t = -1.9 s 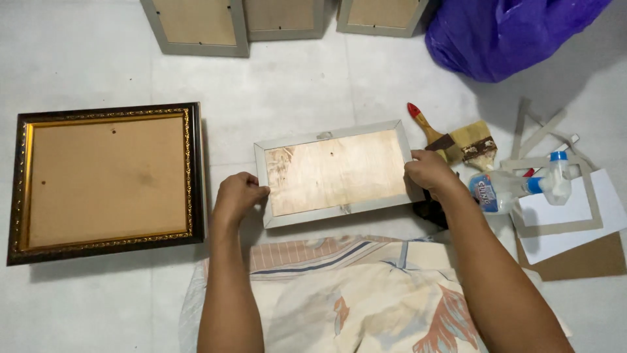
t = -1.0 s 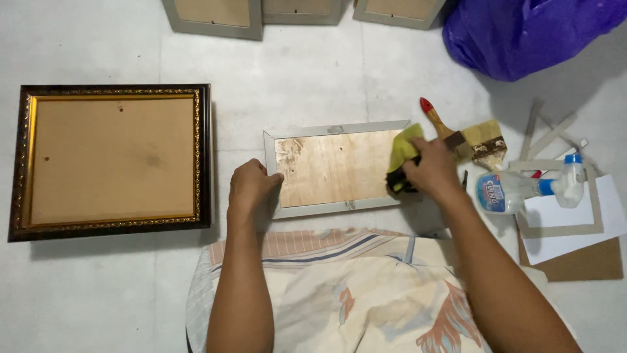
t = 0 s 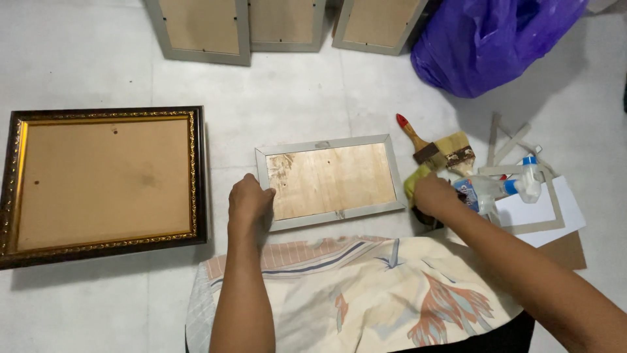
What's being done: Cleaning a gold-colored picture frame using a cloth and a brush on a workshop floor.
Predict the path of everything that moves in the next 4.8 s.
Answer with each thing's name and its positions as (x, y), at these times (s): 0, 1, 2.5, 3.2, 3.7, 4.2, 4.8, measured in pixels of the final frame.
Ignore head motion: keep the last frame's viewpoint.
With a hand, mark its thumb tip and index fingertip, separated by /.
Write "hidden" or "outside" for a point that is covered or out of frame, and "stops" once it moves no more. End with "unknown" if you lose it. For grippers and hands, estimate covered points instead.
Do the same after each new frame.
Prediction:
yellow-green and black cloth: (421, 194) (429, 208) stops
paintbrush with red-tipped handle: (419, 143) (401, 132) (409, 178) (281, 146) (397, 147) (294, 179) (329, 191)
left hand: (272, 193)/(257, 191) (270, 195)/(254, 188) (269, 191)/(255, 188) (255, 176)/(253, 187) (270, 190)/(254, 182) stops
right hand: (422, 196)/(424, 191) (395, 141)/(405, 133) (421, 175)/(421, 168) (285, 142)/(282, 137) (409, 139)/(412, 138) (300, 178)/(298, 172) (339, 193)/(336, 186)

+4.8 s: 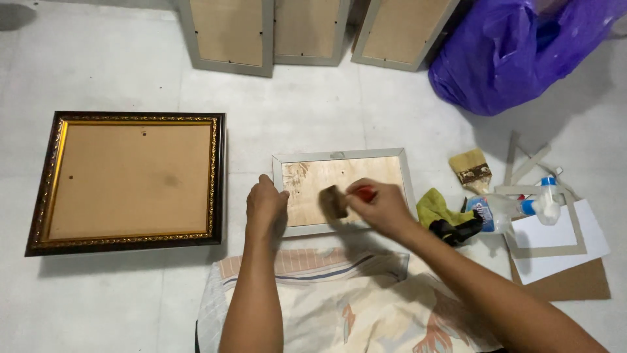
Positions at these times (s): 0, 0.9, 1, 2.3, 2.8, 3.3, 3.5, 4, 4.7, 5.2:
paintbrush with red-tipped handle: (342, 199) (376, 213) (397, 201) (311, 165) (391, 162) (378, 194) (424, 190) (423, 194) (342, 138) (442, 153)
left hand: (287, 196)/(271, 189) (285, 193)/(272, 187) (285, 192)/(271, 187) (288, 193)/(273, 189) (285, 193)/(268, 183) (284, 194)/(270, 187) (284, 195)/(269, 186) (285, 193)/(269, 184) (285, 183)/(275, 188) (291, 188)/(274, 192)
right hand: (352, 201)/(349, 194) (384, 214)/(379, 208) (401, 199)/(398, 193) (315, 161)/(316, 157) (401, 157)/(401, 156) (387, 190)/(390, 185) (434, 187)/(435, 182) (434, 190)/(436, 184) (339, 147)/(338, 137) (418, 181)/(423, 174)

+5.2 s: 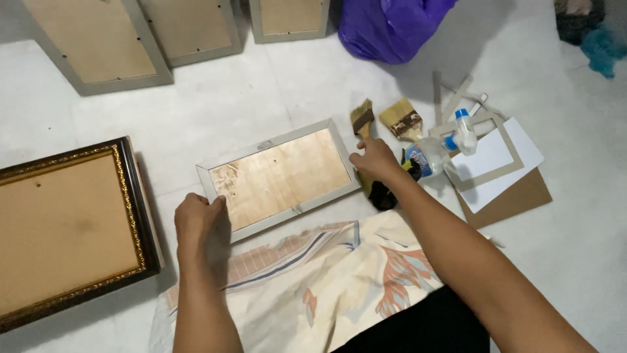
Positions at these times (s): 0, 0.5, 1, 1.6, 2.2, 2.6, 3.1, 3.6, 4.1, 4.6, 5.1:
gold picture frame with grey and plywood back: (279, 179) (281, 180) (286, 181) (279, 162) (278, 138) (276, 136) (273, 136) (275, 131) (279, 127) (284, 126) (259, 123)
paintbrush with red-tipped handle: (363, 126) (371, 134) (377, 131) stops
left hand: (221, 200)/(206, 209) (227, 214)/(217, 227) (228, 210)/(220, 222) (219, 191)/(210, 187) (216, 186)/(198, 168) (213, 179)/(200, 167) (215, 175)/(204, 162) (211, 173)/(200, 157) (209, 173)/(200, 156) (201, 180)/(205, 161) (170, 187)/(188, 175)
right hand: (352, 158)/(358, 150) (349, 159)/(360, 150) (336, 183)/(358, 174) (342, 158)/(354, 158) (359, 136)/(362, 126) (357, 133)/(359, 123) (352, 135)/(353, 139) (354, 128)/(351, 138) (364, 121)/(365, 125) (371, 118)/(367, 87) (374, 144)/(326, 97)

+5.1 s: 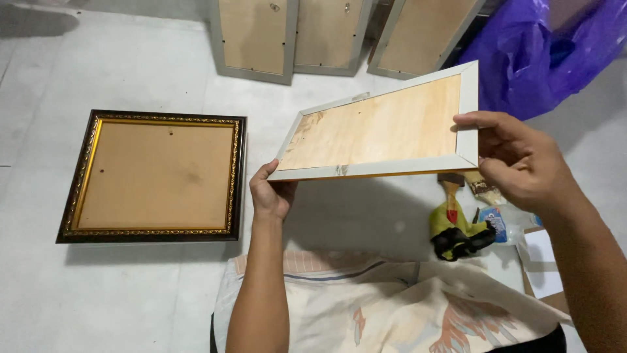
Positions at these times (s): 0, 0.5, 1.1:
gold picture frame with grey and plywood back: (377, 130) (382, 138) (364, 140)
left hand: (272, 163)/(285, 159) (284, 167)/(294, 167) (261, 155)/(295, 158)
right hand: (488, 172)/(459, 121) (462, 123)/(465, 105) (412, 123)/(402, 103)

